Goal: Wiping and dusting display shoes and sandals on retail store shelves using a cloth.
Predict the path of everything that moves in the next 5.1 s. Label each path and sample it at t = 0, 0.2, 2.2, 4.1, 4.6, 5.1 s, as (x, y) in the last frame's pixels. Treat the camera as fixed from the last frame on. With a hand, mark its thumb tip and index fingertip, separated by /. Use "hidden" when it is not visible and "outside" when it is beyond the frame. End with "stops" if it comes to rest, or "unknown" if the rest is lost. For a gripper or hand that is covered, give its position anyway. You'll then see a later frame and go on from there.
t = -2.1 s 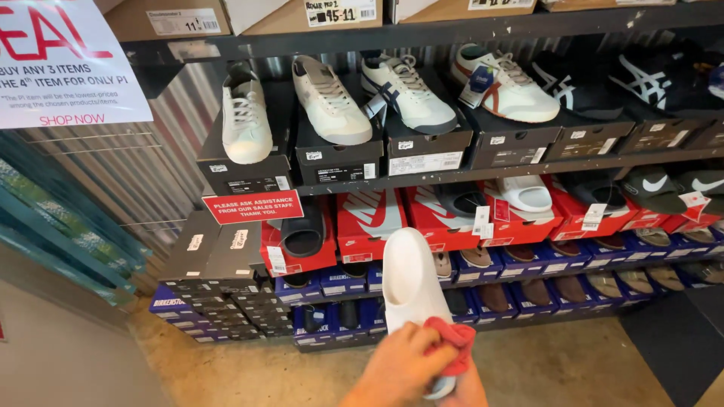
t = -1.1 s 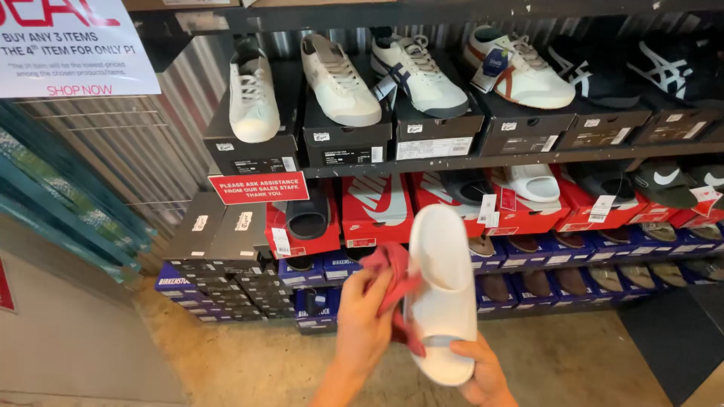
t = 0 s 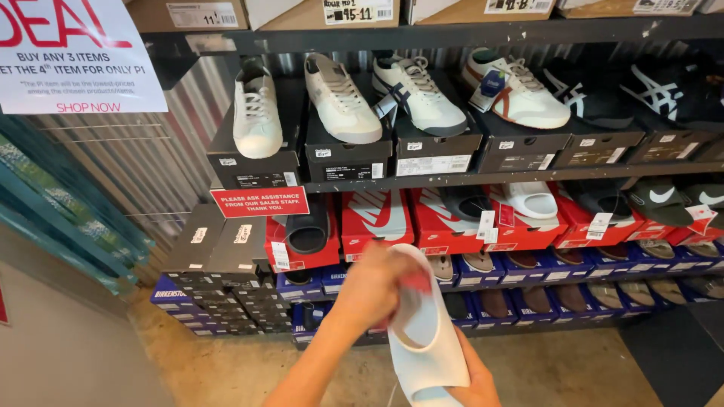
red cloth: (414, 280) (432, 294) (449, 349) (388, 232) (390, 221) (353, 240)
white slide sandal: (427, 337) (434, 333) (459, 303) hidden (425, 297) (380, 230)
left hand: (395, 298)/(420, 289) (411, 308)/(424, 299) (442, 345)/(440, 344) (385, 235)/(382, 229) (378, 236)/(384, 226) (358, 268)/(352, 242)
right hand: (443, 384)/(450, 329) (449, 375)/(452, 326) (465, 373)/(460, 352) unknown

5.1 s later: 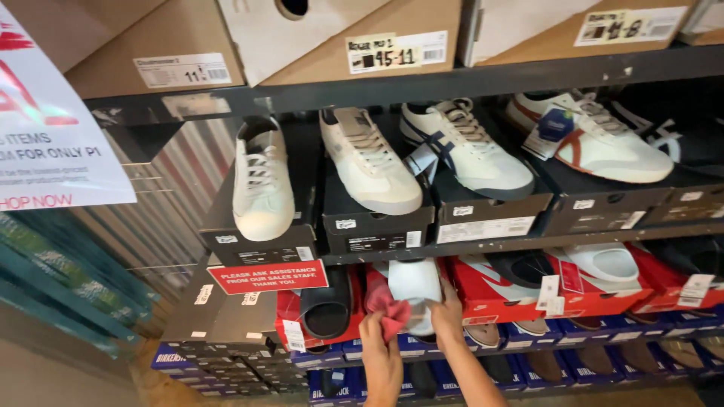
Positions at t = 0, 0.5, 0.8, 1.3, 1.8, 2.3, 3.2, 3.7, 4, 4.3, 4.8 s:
red cloth: (387, 308) (385, 307) (400, 316) (470, 348) (522, 324) (516, 313) (535, 386) (603, 380) outside outside outside
black slide sandal: (521, 268) (521, 268) (521, 268) (521, 268) (521, 268) (521, 268) (546, 312) (559, 400) (545, 397) (526, 405) (553, 402)
left hand: (394, 342)/(387, 311) (405, 335)/(396, 308) (412, 342)/(403, 331) (479, 358)/(469, 343) (525, 310)/(507, 313) (503, 281)/(485, 293) (527, 360)/(520, 369) (616, 385)/(601, 359) outside/(633, 390) outside outside
right hand: (429, 303)/(439, 276) (413, 307)/(416, 276) (436, 325)/(438, 315) (489, 350)/(484, 330) (542, 328)/(531, 314) (557, 322)/(550, 307) (540, 348)/(530, 332) outside/(564, 400) outside outside outside/(566, 396)

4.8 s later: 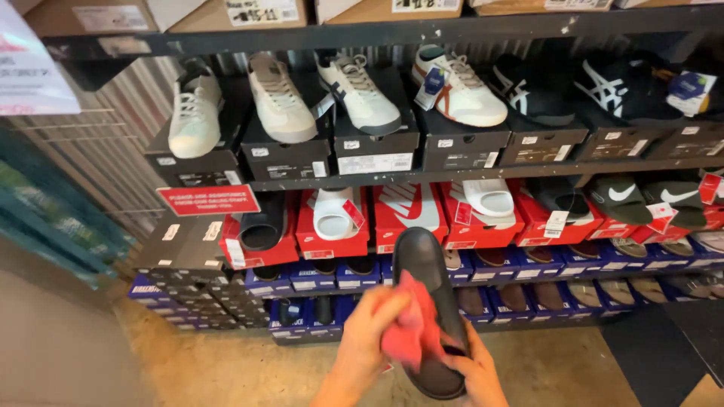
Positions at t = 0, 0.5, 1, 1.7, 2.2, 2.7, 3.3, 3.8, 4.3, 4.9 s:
red cloth: (412, 326) (418, 286) (431, 282) (410, 279) (442, 283) (444, 298) (421, 301) (431, 340) (465, 316) (471, 374)
black slide sandal: (430, 311) (436, 280) (445, 283) (443, 301) (436, 323) (442, 327) (450, 299) (456, 290) (446, 291) (446, 293)
left hand: (409, 321)/(409, 307) (412, 307)/(416, 271) (417, 294)/(420, 259) (396, 306)/(410, 260) (420, 287)/(434, 271) (416, 297)/(434, 282) (409, 326)/(414, 292) (426, 363)/(430, 320) (448, 337)/(467, 295) (457, 381)/(461, 364)
right hand: (452, 364)/(457, 319) (458, 329)/(460, 287) (465, 327)/(462, 296) (471, 356)/(473, 314) (468, 374)/(461, 324) (474, 371)/(468, 323) (477, 356)/(479, 314) (480, 340)/(483, 300) (467, 342)/(471, 300) (469, 344)/(472, 301)

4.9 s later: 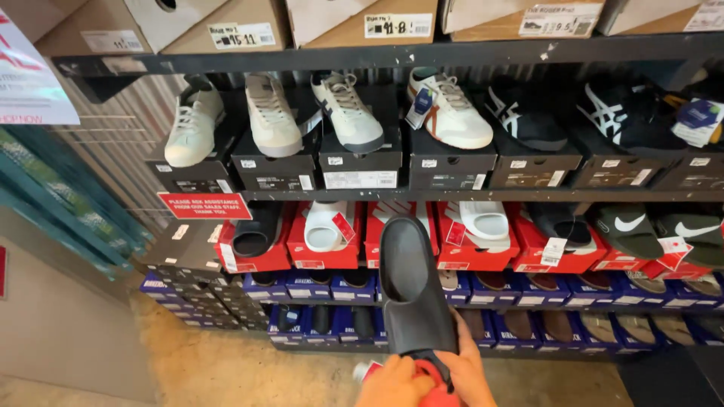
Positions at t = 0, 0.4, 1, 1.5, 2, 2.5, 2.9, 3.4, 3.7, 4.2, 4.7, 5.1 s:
red cloth: (436, 384) (429, 372) (460, 370) (431, 301) (386, 272) (411, 346) (413, 287) (409, 368) (403, 373) (395, 285) (398, 241) (410, 257)
black slide sandal: (414, 301) (420, 302) (409, 301) (418, 332) (429, 316) (438, 291) (439, 314) (437, 309) (429, 310) (444, 319) (441, 306) (445, 303)
left hand: (421, 390)/(427, 373) (415, 386)/(428, 360) (443, 372)/(456, 352) (419, 313)/(421, 283) (370, 282)/(373, 258) (383, 348)/(401, 326) (397, 311)/(405, 274) (419, 374)/(419, 361) (407, 367)/(408, 353) (389, 299)/(385, 275) (401, 257)/(392, 234) (401, 274)/(407, 245)
right hand: (438, 353)/(447, 309) (438, 351)/(446, 309) (451, 342)/(446, 314) (435, 380)/(450, 335) (455, 366)/(456, 330) (450, 361)/(427, 342) (448, 317)/(410, 351) (450, 344)/(462, 324) (445, 342)/(452, 319) (461, 361)/(470, 332) (452, 346)/(465, 317) (457, 343)/(470, 317)

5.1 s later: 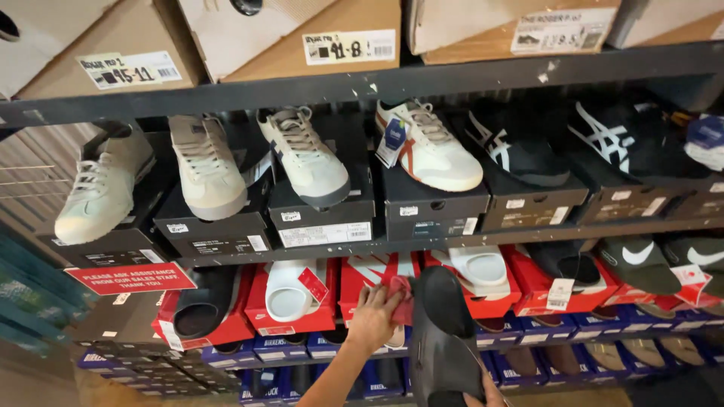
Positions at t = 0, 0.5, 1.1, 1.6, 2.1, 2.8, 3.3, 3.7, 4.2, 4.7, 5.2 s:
red cloth: (402, 301) (374, 319) (367, 309) (368, 291) (355, 345) (447, 339) (456, 292) (442, 285) (482, 327) (572, 346) (624, 400)
black slide sandal: (445, 345) (425, 328) (395, 294) (393, 285) (382, 276) stops
white slide sandal: (480, 267) (480, 267) (480, 267) (480, 267) (480, 267) (480, 267) (483, 265) (485, 265) (524, 298) (569, 359) (530, 363)
left hand: (394, 320)/(397, 288) (370, 329)/(366, 312) (381, 327)/(360, 314) (379, 305)/(359, 297) (367, 350)/(354, 340) (455, 351)/(446, 349) (456, 294)/(455, 297) (444, 289)/(440, 288) (479, 338)/(470, 313) (590, 370)/(580, 338) (623, 401)/(627, 389)
right hand: (463, 389)/(473, 356) (447, 366)/(457, 332) (402, 306)/(418, 285) (392, 307)/(401, 273) (394, 365)/(385, 341) (465, 364)/(459, 342) (490, 280)/(498, 278) (492, 288)/(488, 282) (529, 344)/(512, 331) outside/(544, 363) outside/(547, 402)

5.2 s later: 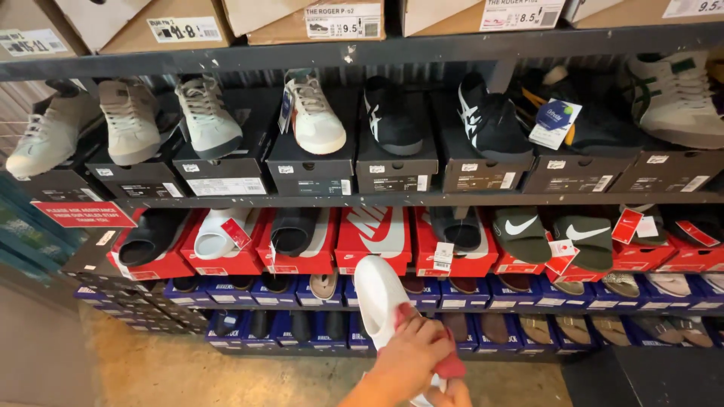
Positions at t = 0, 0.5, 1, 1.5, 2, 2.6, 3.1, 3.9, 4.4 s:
red cloth: (439, 348) (433, 332) (450, 376) (450, 380) (449, 369) (442, 377) (437, 305) (419, 343) (415, 346)
white slide sandal: (390, 317) (409, 343) (430, 307) (455, 307) (464, 314) (476, 313) (437, 339) (427, 337) (439, 323)
left hand: (437, 349)/(445, 340) (431, 337)/(445, 327) (444, 379)/(447, 361) (455, 401)/(455, 396) (442, 382)/(447, 359) (428, 374)/(441, 354) (430, 318)/(430, 315) (401, 336)/(419, 329) (409, 372)/(415, 344)
right hand: (432, 393)/(433, 361) (440, 404)/(441, 362) (453, 372)/(461, 336) (489, 361)/(466, 337) (478, 378)/(467, 341) (477, 385)/(468, 342) (447, 387)/(454, 323) (437, 383)/(449, 324) (445, 350)/(464, 313)

